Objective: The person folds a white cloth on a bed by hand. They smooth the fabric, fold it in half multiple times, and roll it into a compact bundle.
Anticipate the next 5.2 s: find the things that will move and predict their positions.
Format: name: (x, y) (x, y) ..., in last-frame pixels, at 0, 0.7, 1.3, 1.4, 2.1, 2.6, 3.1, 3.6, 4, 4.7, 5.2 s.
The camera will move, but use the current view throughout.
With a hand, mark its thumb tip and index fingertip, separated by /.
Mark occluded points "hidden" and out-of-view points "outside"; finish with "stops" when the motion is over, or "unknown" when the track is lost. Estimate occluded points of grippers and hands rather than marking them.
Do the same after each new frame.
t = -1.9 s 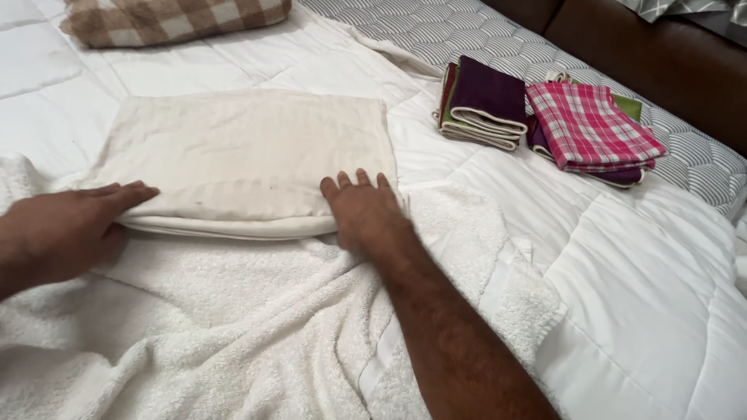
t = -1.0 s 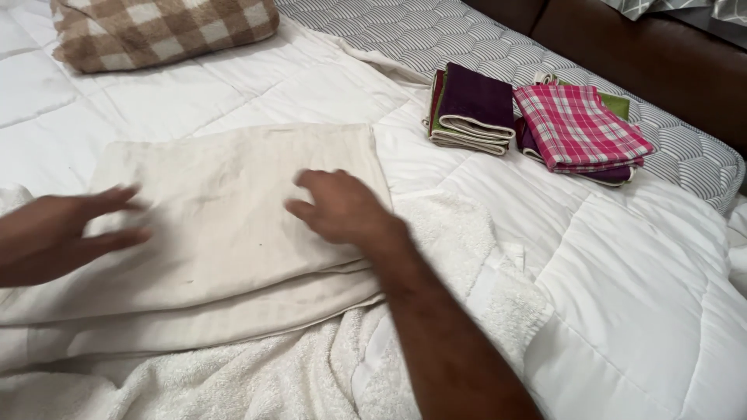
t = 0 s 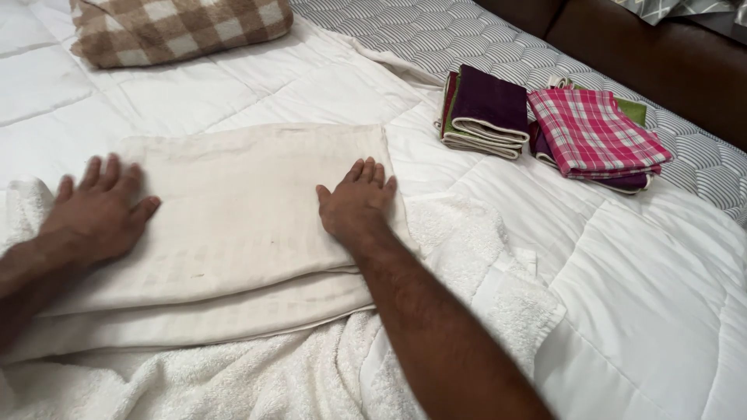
left hand: (158, 203)/(136, 167) (173, 199)/(151, 166) (233, 228)/(234, 182) (227, 223)/(229, 180) (224, 219)/(219, 178) (175, 189)/(162, 163) (153, 181)/(117, 156) (219, 179)/(226, 150) (199, 169)/(194, 143) (182, 172)/(159, 144) (184, 165)/(169, 138)
right hand: (322, 188)/(361, 160) (319, 180)/(362, 154) (244, 211)/(265, 172) (239, 224)/(257, 182) (248, 211)/(273, 179) (260, 197)/(285, 169) (295, 176)/(323, 149) (239, 173)/(255, 142) (261, 166)/(281, 142) (296, 160)/(324, 134) (273, 165)/(298, 138)

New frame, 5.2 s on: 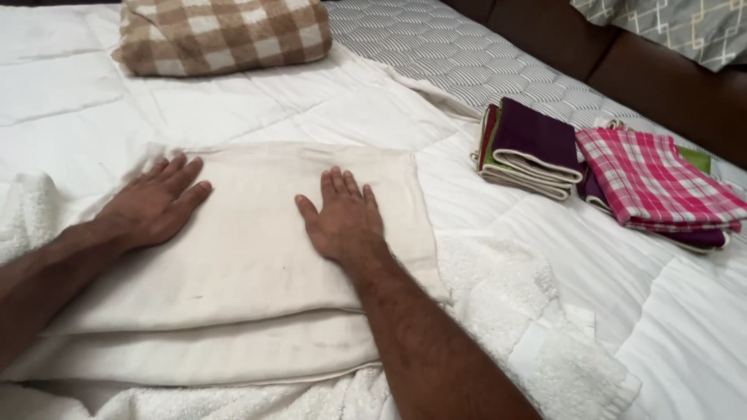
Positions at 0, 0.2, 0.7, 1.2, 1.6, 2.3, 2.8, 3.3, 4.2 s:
left hand: (206, 190)/(196, 162) (200, 187)/(177, 160) (274, 231)/(283, 186) (235, 185)/(227, 156) (205, 185)/(185, 155) (230, 184)/(227, 159) (231, 150)/(234, 146) (243, 155)/(243, 153) (217, 146)/(216, 140)
right hand: (299, 200)/(329, 172) (335, 190)/(365, 168) (291, 203)/(319, 174) (319, 190)/(350, 167) (353, 183)/(390, 167) (328, 183)/(355, 163) (353, 178)/(385, 164) (357, 173)/(386, 160) (356, 173)/(387, 162)

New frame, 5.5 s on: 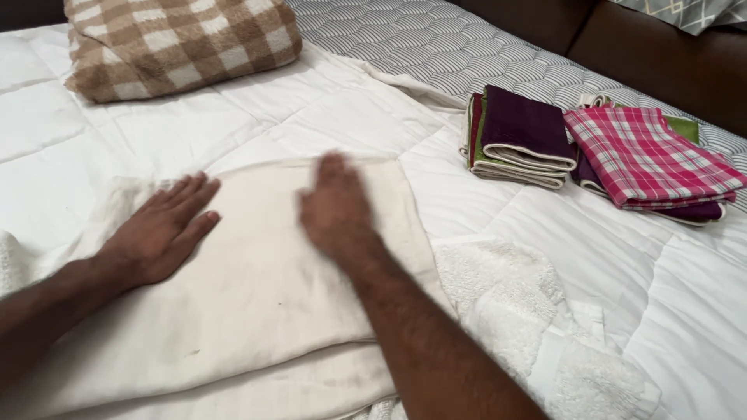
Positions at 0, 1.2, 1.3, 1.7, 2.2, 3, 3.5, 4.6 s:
left hand: (215, 216)/(215, 181) (204, 215)/(198, 184) (192, 212)/(183, 181) (183, 212)/(157, 180) (182, 212)/(156, 181) (173, 229)/(167, 195) (148, 243)/(135, 209) (74, 159)/(76, 166)
right hand: (296, 197)/(324, 166) (307, 203)/(336, 173) (322, 198)/(356, 170) (331, 199)/(364, 170) (323, 164)/(351, 135) (268, 222)/(294, 185) (318, 225)/(352, 191) (398, 123)/(403, 117)

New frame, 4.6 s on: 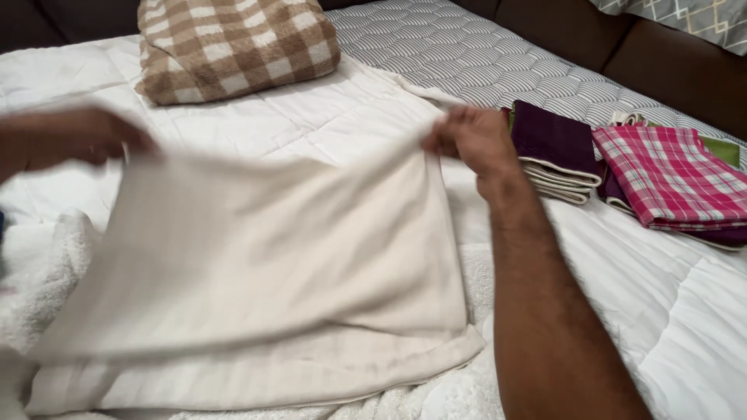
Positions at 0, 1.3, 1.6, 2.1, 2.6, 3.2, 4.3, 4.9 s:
cream white cloth: (274, 268) (298, 206) (304, 213) (300, 221) (310, 223) (303, 233) (299, 197) (302, 229)
left hand: (159, 149)/(159, 155) (141, 179)/(117, 174) (134, 223)/(117, 209) (122, 260)/(101, 260) (122, 270)/(89, 275) (72, 294)/(64, 260) (53, 218)/(65, 203) (97, 264)/(83, 254)
right hand: (441, 127)/(445, 121) (444, 166)/(452, 174) (426, 219)/(447, 226) (426, 295)/(457, 311) (422, 313)/(437, 302) (445, 300)/(459, 281) (429, 230)/(438, 225) (427, 273)/(428, 279)

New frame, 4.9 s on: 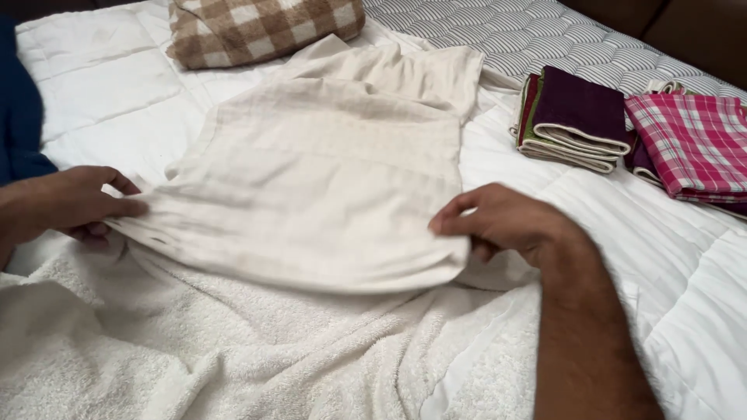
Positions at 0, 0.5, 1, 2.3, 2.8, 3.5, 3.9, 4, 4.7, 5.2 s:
cream white cloth: (327, 175) (323, 184) (317, 126) (339, 120) (349, 143) (364, 166) (366, 169) (359, 174) (366, 138) (374, 147)
left hand: (143, 200)/(130, 192) (137, 192)/(149, 175) (105, 209)/(131, 205) (150, 182)/(168, 177) (174, 179)/(179, 176) (190, 236)/(203, 227) (136, 241)/(178, 215) (117, 253)/(166, 222) (155, 135)/(179, 144) (198, 207)/(201, 201)
right hand: (444, 214)/(444, 221) (423, 257)/(437, 243) (480, 157)/(476, 123) (481, 174)/(461, 163) (462, 185)/(468, 183) (492, 234)/(492, 233) (540, 216)/(524, 210) (540, 237)/(524, 233) (545, 158)/(527, 161) (501, 191)/(519, 190)

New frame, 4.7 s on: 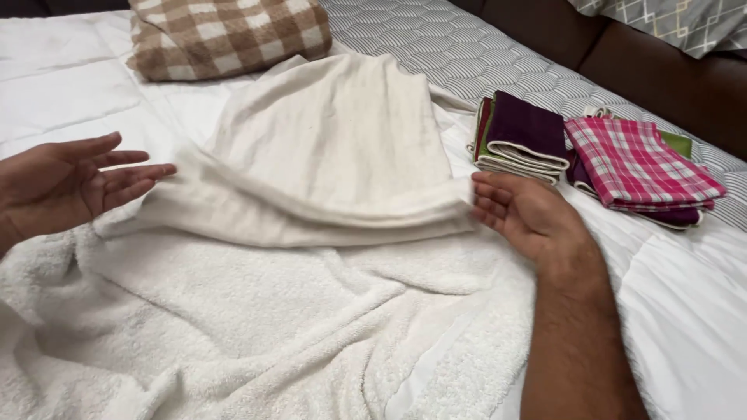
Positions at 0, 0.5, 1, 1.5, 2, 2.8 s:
left hand: (114, 154)/(139, 163) (158, 226)/(160, 221) (160, 209)/(156, 207) (166, 208)/(155, 207) (179, 181)/(172, 184) (138, 162)/(152, 151)
right hand: (485, 175)/(471, 177) (452, 205)/(469, 204) (442, 210)/(458, 201) (444, 177)/(458, 208) (451, 184)/(463, 180) (440, 193)/(452, 183)

